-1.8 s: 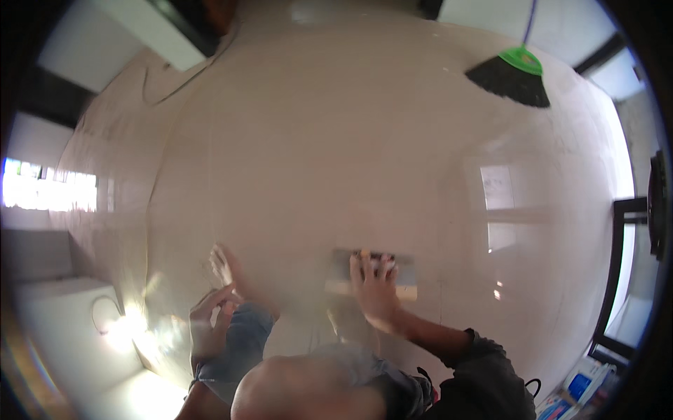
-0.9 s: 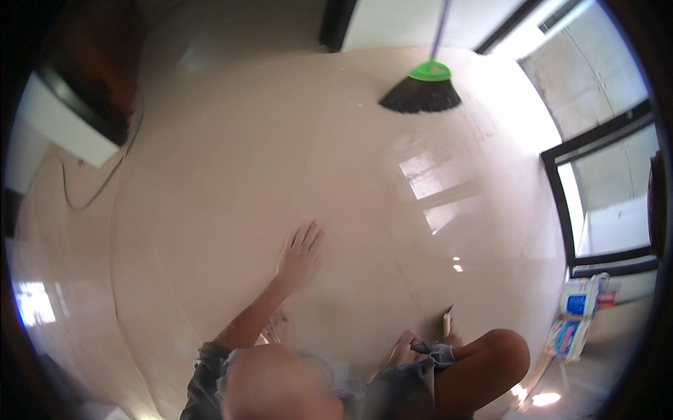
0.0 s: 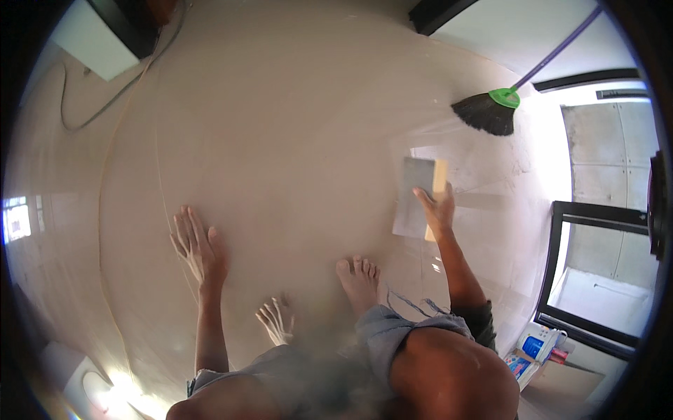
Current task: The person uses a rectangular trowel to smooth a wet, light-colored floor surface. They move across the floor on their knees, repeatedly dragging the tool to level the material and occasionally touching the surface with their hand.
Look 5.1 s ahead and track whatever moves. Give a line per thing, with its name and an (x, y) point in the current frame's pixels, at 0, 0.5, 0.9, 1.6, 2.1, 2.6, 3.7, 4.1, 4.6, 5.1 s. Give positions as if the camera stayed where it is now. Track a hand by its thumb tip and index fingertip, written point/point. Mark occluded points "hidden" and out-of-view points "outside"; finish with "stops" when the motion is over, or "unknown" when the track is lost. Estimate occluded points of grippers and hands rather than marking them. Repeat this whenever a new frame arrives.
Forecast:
rectangular metal trowel with wooden handle: (420, 198) (390, 161) (407, 128) (391, 75) (392, 40) (397, 39) (377, 57) (343, 114) (420, 130) (425, 121)
left hand: (208, 228)/(187, 208) (188, 240)/(162, 227) (188, 237)/(164, 223) (188, 242)/(167, 227) (190, 247)/(170, 230) (190, 249)/(170, 233) (192, 250)/(171, 233) (190, 247)/(170, 231) (189, 238)/(171, 221) (189, 237)/(169, 221)
right hand: (417, 191)/(436, 187) (385, 149)/(406, 143) (389, 124)/(411, 116) (380, 68)/(408, 57) (369, 36)/(391, 30) (378, 31)/(402, 27) (365, 50)/(387, 37) (342, 103)/(365, 81) (401, 126)/(422, 117) (409, 115)/(431, 106)

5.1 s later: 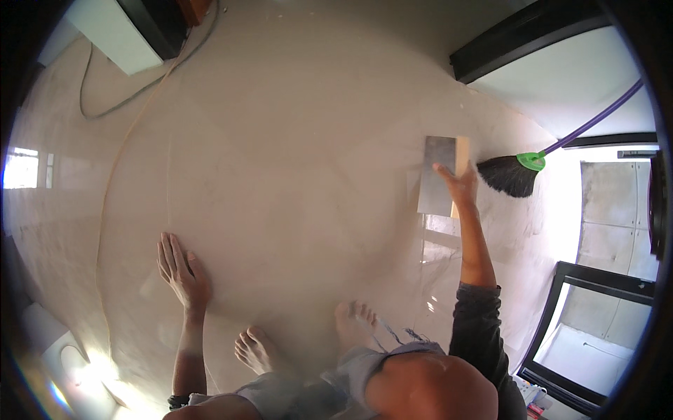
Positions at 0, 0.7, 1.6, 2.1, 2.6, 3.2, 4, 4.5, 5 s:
rectangular metal trowel with wooden handle: (444, 176) (438, 134) (432, 112) (442, 93) (434, 85) (428, 105) (383, 267) (389, 70) (378, 85)
left hand: (187, 255)/(170, 236) (183, 260)/(166, 241) (185, 262)/(168, 242) (184, 265)/(166, 246) (184, 269)/(166, 249) (186, 267)/(168, 248) (181, 255)/(165, 237) (183, 264)/(164, 246) (186, 272)/(167, 253)
right hand: (430, 168)/(453, 161) (428, 124)/(452, 117) (422, 100)/(447, 97) (424, 81)/(445, 81) (422, 73)/(446, 73) (416, 95)/(444, 87) (383, 271)/(376, 252) (395, 80)/(380, 67) (394, 87)/(383, 75)

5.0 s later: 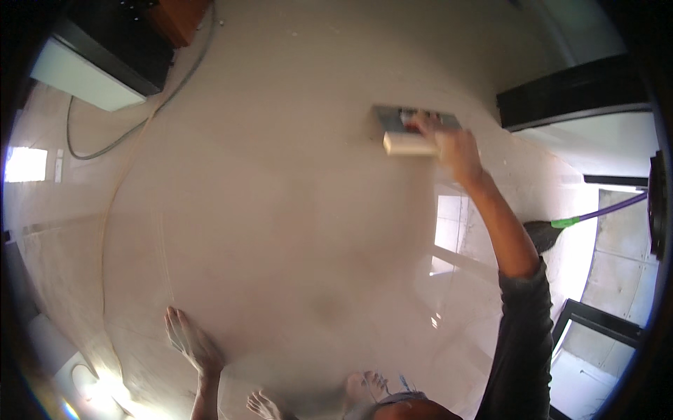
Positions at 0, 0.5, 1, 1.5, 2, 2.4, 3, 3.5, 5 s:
rectangular metal trowel with wooden handle: (419, 130) (435, 93) (389, 313) (383, 364) (363, 326) (338, 338) (318, 290) (265, 323) (444, 253)
left hand: (197, 330)/(177, 311) (200, 327)/(181, 307) (200, 317)/(182, 299) (200, 315)/(182, 296) (199, 313)/(181, 295) (201, 312)/(181, 295) (195, 319)/(181, 300) (166, 345)/(165, 309) (230, 344)/(202, 329)
right hand: (436, 134)/(425, 118) (441, 112)/(433, 96) (385, 324)/(378, 306) (387, 370)/(371, 357) (367, 336)/(349, 322) (350, 336)/(329, 323) (320, 314)/(306, 293) (270, 324)/(256, 305) (426, 258)/(443, 239)

